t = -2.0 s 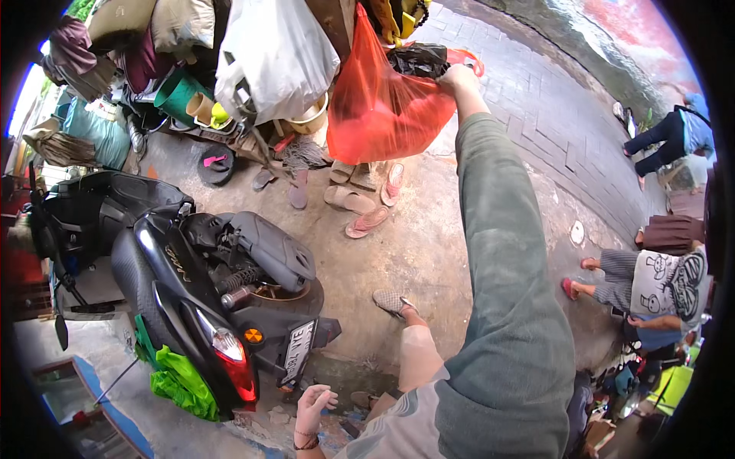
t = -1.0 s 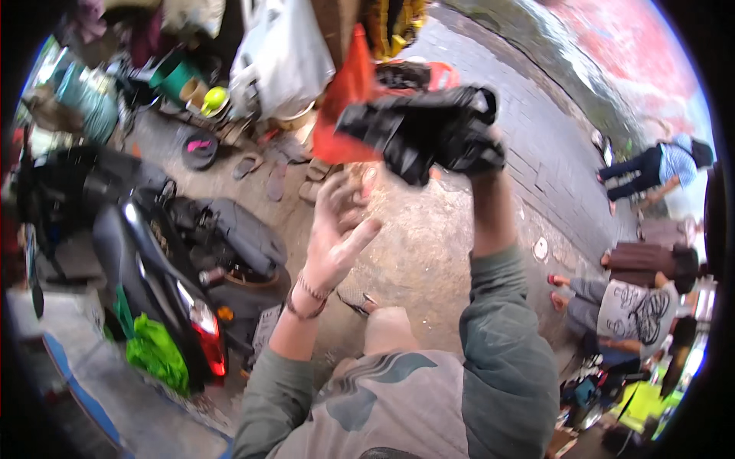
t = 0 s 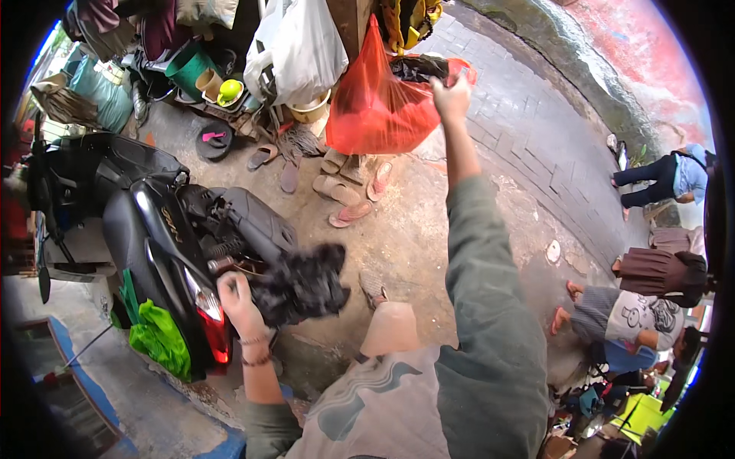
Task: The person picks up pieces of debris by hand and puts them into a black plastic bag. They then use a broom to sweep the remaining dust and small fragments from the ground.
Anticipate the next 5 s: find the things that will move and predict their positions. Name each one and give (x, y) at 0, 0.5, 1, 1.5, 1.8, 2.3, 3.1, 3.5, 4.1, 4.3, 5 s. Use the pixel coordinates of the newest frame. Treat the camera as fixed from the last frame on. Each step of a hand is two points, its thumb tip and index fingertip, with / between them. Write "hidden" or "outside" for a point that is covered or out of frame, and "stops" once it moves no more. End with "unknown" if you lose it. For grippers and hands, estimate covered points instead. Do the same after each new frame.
crumpled black plastic bag: (302, 285) (326, 266) (376, 218) (322, 280) (289, 322) (254, 393) outside outside (156, 408) (119, 377) (90, 302)
thin black plastic bag: (418, 69) (435, 51) (335, 138) (255, 244) (250, 268) (261, 298) outside outside (133, 413) (113, 402) (92, 342)
left hand: (239, 271)/(242, 276) (300, 244)/(288, 263) (272, 164)/(281, 148) (225, 223)/(233, 214) (210, 263)/(221, 259) (282, 277)/(240, 262) (188, 457)/(186, 454) outside (154, 417)/(153, 409) (133, 408)/(136, 403) (104, 346)/(111, 342)
right hand: (435, 69)/(449, 71) (484, 40)/(471, 44) (429, 88)/(402, 94) (282, 211)/(274, 199) (294, 154)/(290, 165) (230, 216)/(233, 222) (153, 429)/(143, 424) (164, 455)/(156, 455) (157, 417)/(156, 410) (116, 371)/(115, 371) (90, 303)/(89, 298)

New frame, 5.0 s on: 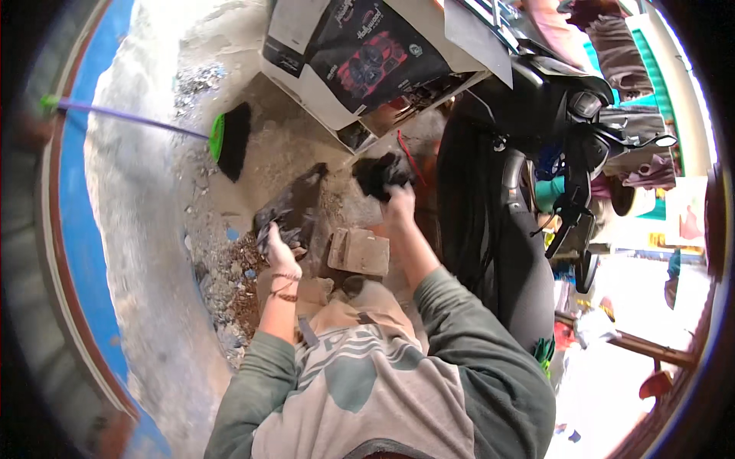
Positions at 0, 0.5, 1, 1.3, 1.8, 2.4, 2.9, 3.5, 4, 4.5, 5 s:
crumpled black plastic bag: (382, 174) (439, 113) hidden hidden hidden hidden hidden hidden hidden hidden hidden
thin black plastic bag: (292, 210) (245, 160) (264, 115) (248, 98) (199, 101) (216, 106) (215, 115) (245, 109) (233, 127) (222, 133) (206, 99)
green broom with purple handle: (216, 138) (216, 138) (216, 138) (216, 138) (216, 138) (216, 138) (216, 138) (196, 156) (203, 206) stops
left hand: (272, 219)/(281, 223) (219, 176)/(229, 187) (239, 133)/(251, 147) (234, 116)/(245, 127) (180, 124)/(179, 120) (189, 117)/(194, 119) (200, 148)/(198, 155) (163, 169)/(162, 170) (168, 240)/(165, 242) (272, 172)/(270, 173) (303, 139)/(307, 139)
right hand: (386, 180)/(388, 168) (416, 93)/(433, 93) (402, 109)/(407, 105) (360, 130)/(366, 124) (247, 90)/(242, 92) (232, 84)/(231, 90) (221, 85)/(230, 93) (241, 83)/(247, 90) (226, 104)/(234, 110) (213, 111)/(223, 116) (201, 80)/(212, 85)

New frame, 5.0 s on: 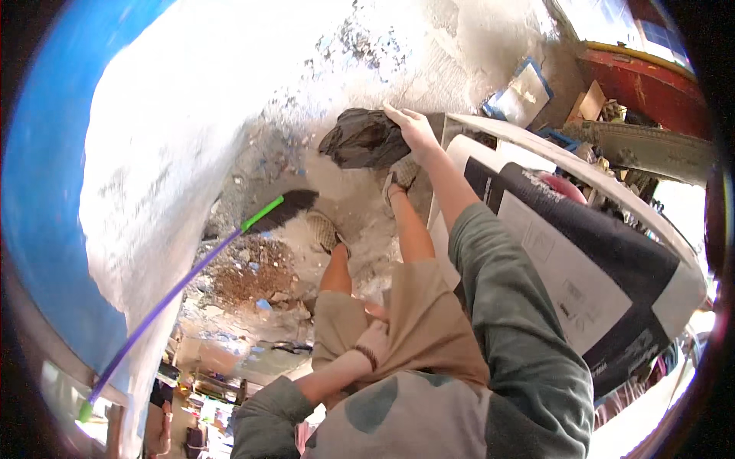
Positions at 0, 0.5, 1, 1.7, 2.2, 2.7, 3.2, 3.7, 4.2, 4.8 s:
thin black plastic bag: (364, 139) (343, 126) (342, 90) (332, 88) (333, 76) (340, 83) (340, 83) (340, 83) (324, 88) (327, 89)
left hand: (395, 342)/(398, 328) (341, 163)/(330, 137) (317, 95)/(318, 83) (298, 93)/(310, 86) (302, 79)/(308, 71) (350, 36)/(342, 25) (359, 18)/(349, 19) (346, 23)/(338, 19) (296, 100)/(282, 80) (300, 111)/(298, 102)
right hand: (386, 103)/(393, 107) (356, 90)/(347, 101) (353, 26)/(368, 37) (343, 20)/(345, 10) (397, 22)/(412, 12) (384, 49)/(405, 33) (354, 51)/(377, 16) (345, 55)/(358, 16) (360, 64)/(344, 25) (366, 62)/(344, 29)

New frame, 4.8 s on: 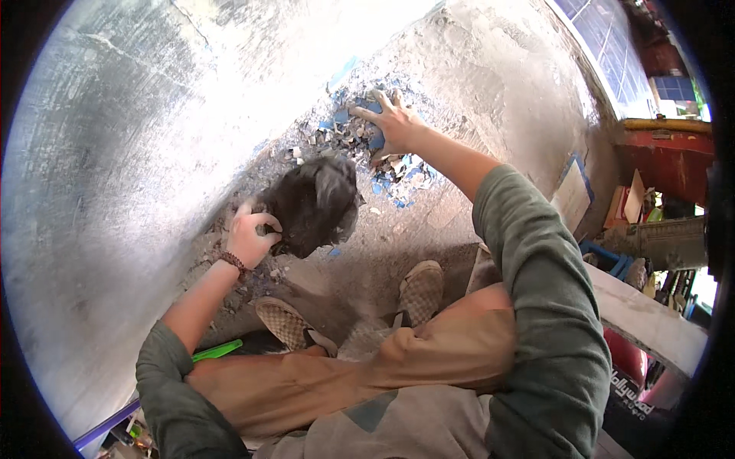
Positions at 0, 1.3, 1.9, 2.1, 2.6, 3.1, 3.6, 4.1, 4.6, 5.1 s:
thin black plastic bag: (312, 204) (349, 183) (337, 198) (309, 203) (292, 217) (314, 203) (316, 194) (280, 209) (283, 201) (289, 195)
pile of blue and white paint chips: (379, 143) (416, 163) (416, 163) (416, 163) (416, 163) (416, 163) (416, 163) (384, 139) (372, 145) (364, 155)
left hand: (273, 232)/(271, 217) (305, 207)/(310, 162) (310, 231)/(294, 178) (275, 241)/(269, 182) (231, 256)/(235, 195) (239, 247)/(256, 230) (211, 246)/(236, 233) (210, 237)/(229, 209) (217, 237)/(235, 213) (217, 235)/(241, 216)
right hand: (378, 163)/(351, 109) (389, 107)/(383, 100) (308, 181)/(328, 185) (322, 186)/(342, 166) (341, 221)/(313, 181) (358, 158)/(353, 144) (346, 142)/(352, 134) (403, 172)/(447, 135) (370, 97)/(391, 69) (337, 96)/(351, 69)

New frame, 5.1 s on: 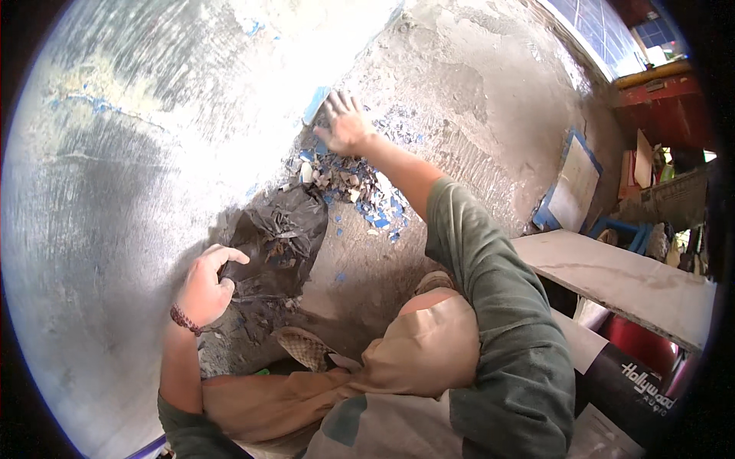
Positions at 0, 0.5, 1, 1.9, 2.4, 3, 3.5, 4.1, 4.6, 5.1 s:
thin black plastic bag: (276, 235) (277, 235) (279, 235) (274, 270) (271, 277) (262, 245) (256, 244) (246, 245) stops
pile of blue and white paint chips: (354, 178) (355, 177) (365, 157) (356, 158) (364, 160) (364, 178) (352, 166) (357, 166) (362, 167) (343, 158)
left hand: (222, 278)/(240, 258) (219, 274)/(236, 255) (201, 289)/(221, 278) (174, 313)/(193, 302) (175, 298)/(191, 282) (188, 272)/(198, 266) (196, 262)/(196, 253) (392, 276)/(381, 263) (340, 156)/(303, 144) (331, 159)/(336, 148)
right hand: (318, 125)/(328, 95) (353, 136)/(367, 106) (306, 175)/(296, 154) (295, 212)/(266, 214) (312, 185)/(308, 145) (318, 158)/(327, 119) (363, 188)/(387, 141) (390, 171)/(420, 140) (370, 153)/(392, 114) (344, 161)/(347, 140)

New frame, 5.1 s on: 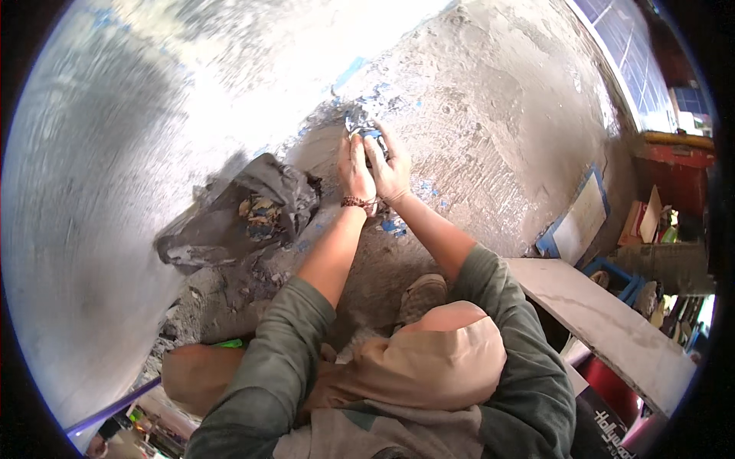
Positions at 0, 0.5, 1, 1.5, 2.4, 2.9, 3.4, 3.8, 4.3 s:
pile of blue and white paint chips: (365, 135) (386, 133) (215, 229) (299, 179) (261, 197) (261, 197) (261, 197) hidden hidden
left hand: (353, 134)/(360, 124) (368, 141)/(387, 126) (224, 251)/(237, 204) (285, 161)/(282, 167) (254, 246)/(215, 228) (370, 207)/(344, 186) (332, 131)/(296, 131) (335, 131)/(311, 122) (337, 124)/(319, 111)
right hand: (367, 139)/(374, 118) (387, 143)/(390, 111) (237, 248)/(219, 217) (262, 181)/(271, 174) (388, 196)/(424, 152) (361, 143)/(395, 92) (363, 113)/(369, 83) (365, 101)/(360, 86) (336, 121)/(330, 101)

